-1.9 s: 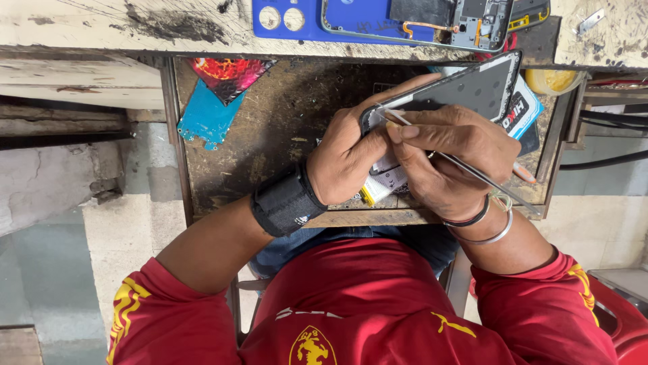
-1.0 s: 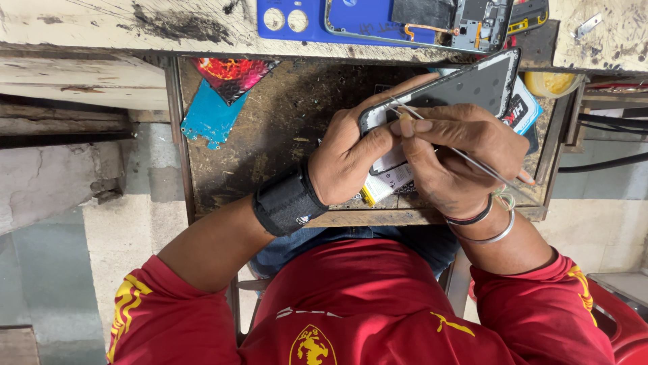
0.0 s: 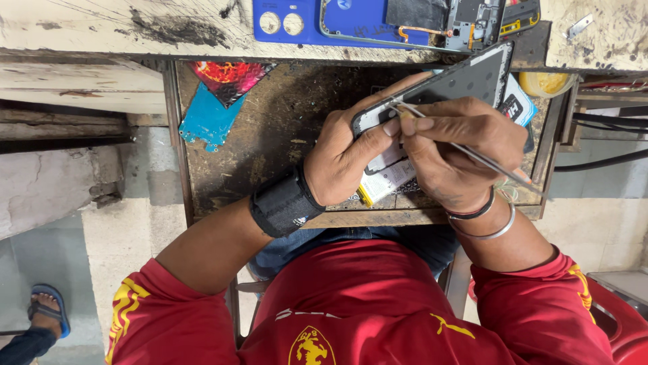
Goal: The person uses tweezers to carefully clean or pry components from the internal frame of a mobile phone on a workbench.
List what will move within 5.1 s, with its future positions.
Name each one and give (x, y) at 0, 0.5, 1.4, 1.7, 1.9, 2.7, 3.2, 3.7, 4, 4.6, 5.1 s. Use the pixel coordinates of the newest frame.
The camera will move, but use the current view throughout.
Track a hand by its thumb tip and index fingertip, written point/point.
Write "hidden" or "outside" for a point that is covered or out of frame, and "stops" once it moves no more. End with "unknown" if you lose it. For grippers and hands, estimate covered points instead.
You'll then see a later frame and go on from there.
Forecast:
long metal tweezers: (468, 151) (457, 161) (453, 157) (457, 159) (458, 160) (455, 159) (480, 149) (493, 146) (493, 146) (508, 134) (514, 136)
left hand: (396, 124)/(415, 82) (394, 132)/(413, 88) (389, 139)/(419, 91) (392, 139)/(421, 91) (389, 140)/(420, 92) (390, 134)/(417, 88) (403, 128)/(417, 83) (403, 124)/(416, 79) (402, 126)/(415, 81) (404, 125)/(415, 76) (398, 130)/(411, 78)
right hand: (403, 121)/(422, 122) (389, 136)/(408, 133) (385, 143)/(400, 142) (385, 143)/(401, 143) (387, 142)/(402, 143) (382, 136)/(404, 132) (414, 112)/(432, 115) (425, 106)/(441, 109) (424, 106)/(442, 110) (443, 94)/(464, 99) (451, 97)/(465, 97)

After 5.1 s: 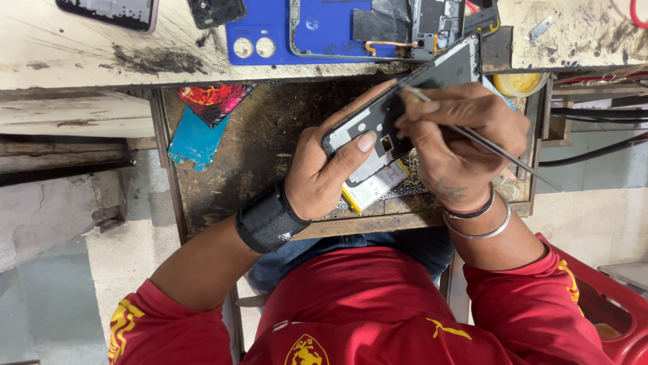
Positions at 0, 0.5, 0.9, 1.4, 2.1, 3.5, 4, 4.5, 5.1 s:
long metal tweezers: (478, 138) (488, 130) (497, 129) (505, 123) (516, 121) (501, 126) (494, 128) (483, 129) (460, 143)
right hand: (416, 105)/(430, 104) (423, 94)/(447, 98) (432, 86)/(458, 93) (445, 78)/(465, 87) (455, 76)/(478, 80) (437, 89)/(461, 94) (419, 98)/(437, 103) (404, 103)/(426, 107) (388, 118)/(406, 118)

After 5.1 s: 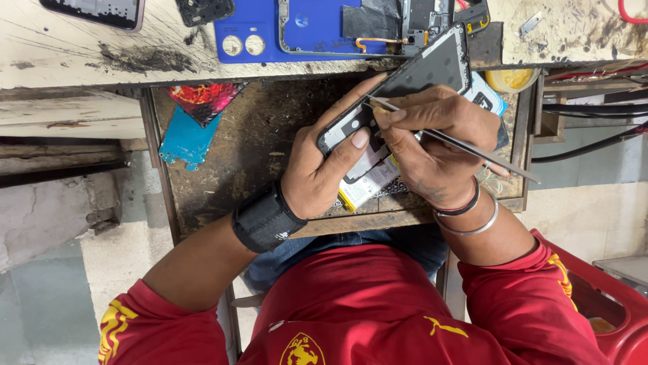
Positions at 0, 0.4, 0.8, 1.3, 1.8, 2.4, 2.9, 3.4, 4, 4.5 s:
black and silver phone frame: (395, 102) (394, 99) (395, 99) (394, 101) (394, 99) (394, 101) (397, 103) (406, 115) (397, 135) (368, 146)
long metal tweezers: (454, 141) (445, 147) (443, 145) (441, 147) (445, 147) (442, 148) (451, 155) (483, 156) (550, 107) (491, 104)
left hand: (365, 133)/(374, 78) (366, 133)/(373, 82) (364, 133)/(373, 83) (366, 133)/(375, 80) (367, 133)/(373, 83) (366, 132)/(377, 74) (364, 140)/(376, 81) (373, 140)/(384, 80) (342, 152)/(356, 100) (343, 177)/(325, 167)
right hand: (381, 117)/(400, 116) (373, 120)/(391, 120) (375, 125)/(392, 122) (372, 124)/(392, 125) (373, 118)/(393, 119) (376, 118)/(392, 124) (382, 120)/(397, 126) (408, 125)/(425, 129) (512, 82)/(483, 57) (433, 90)/(420, 81)

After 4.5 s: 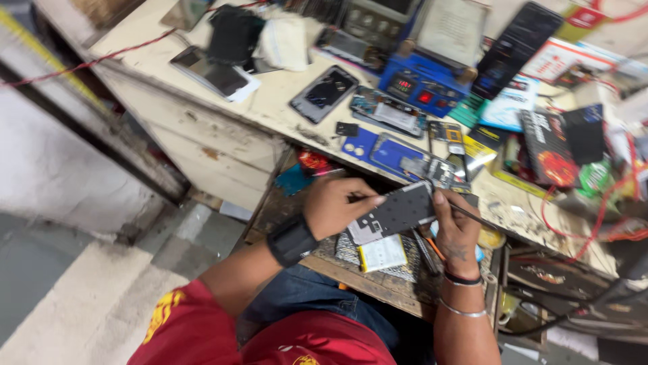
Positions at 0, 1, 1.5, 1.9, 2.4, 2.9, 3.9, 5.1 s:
black and silver phone frame: (393, 213) (391, 228) (399, 223) (399, 229) (394, 237) (395, 242) (394, 242) (393, 247)
long metal tweezers: (466, 213) (460, 210) (466, 204) (464, 208) (450, 207) (450, 208) (451, 212) (433, 216)
left hand: (380, 201)/(372, 195) (381, 206)/(376, 200) (390, 211)/(386, 191) (394, 212)/(386, 211) (382, 222)/(372, 214) (387, 225)/(374, 221) (388, 229)/(383, 216) (382, 231)/(370, 229)
right hand: (437, 193)/(432, 190) (428, 197)/(423, 197) (435, 194)/(428, 198) (431, 198)/(426, 198) (424, 202)/(417, 208) (420, 200)/(413, 206) (422, 205)/(415, 211) (413, 214)/(409, 215)

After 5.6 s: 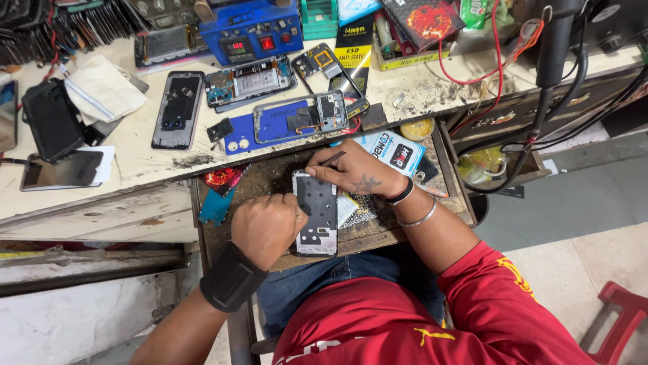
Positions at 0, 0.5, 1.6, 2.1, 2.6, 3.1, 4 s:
black and silver phone frame: (316, 213) (314, 205) (336, 186) (336, 187) (325, 193) (326, 197) (312, 186)
long metal tweezers: (330, 159) (337, 153) (365, 145) (381, 137) (370, 145) (368, 150) (367, 129)
left hand: (300, 210)/(286, 214) (293, 201)/(283, 208) (321, 187)/(309, 191) (315, 189)/(305, 188) (319, 176)/(309, 176) (308, 172)/(296, 183) (307, 163)/(315, 164)
right hand: (309, 172)/(312, 175) (310, 163)/(312, 166) (336, 147)/(341, 152) (341, 145)/(347, 151) (332, 152)/(337, 160) (330, 159)/(339, 169) (343, 133)/(342, 129)

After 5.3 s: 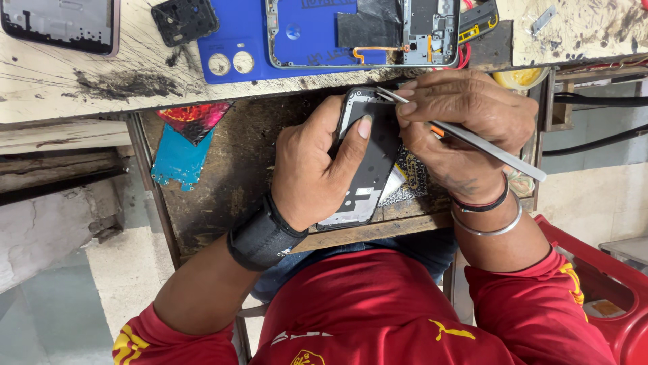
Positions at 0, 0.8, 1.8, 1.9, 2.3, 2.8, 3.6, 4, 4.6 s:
long metal tweezers: (462, 134) (454, 132) (443, 137) (441, 140) (433, 147) (433, 144) (445, 146) (436, 149) (437, 148)
right hand: (399, 111)/(411, 110) (392, 110)/(400, 106) (382, 109)/(394, 110) (380, 112)/(391, 113) (372, 122)/(382, 118) (371, 116)/(382, 115) (383, 106)/(393, 108) (375, 119)/(397, 119) (366, 126)/(396, 129)

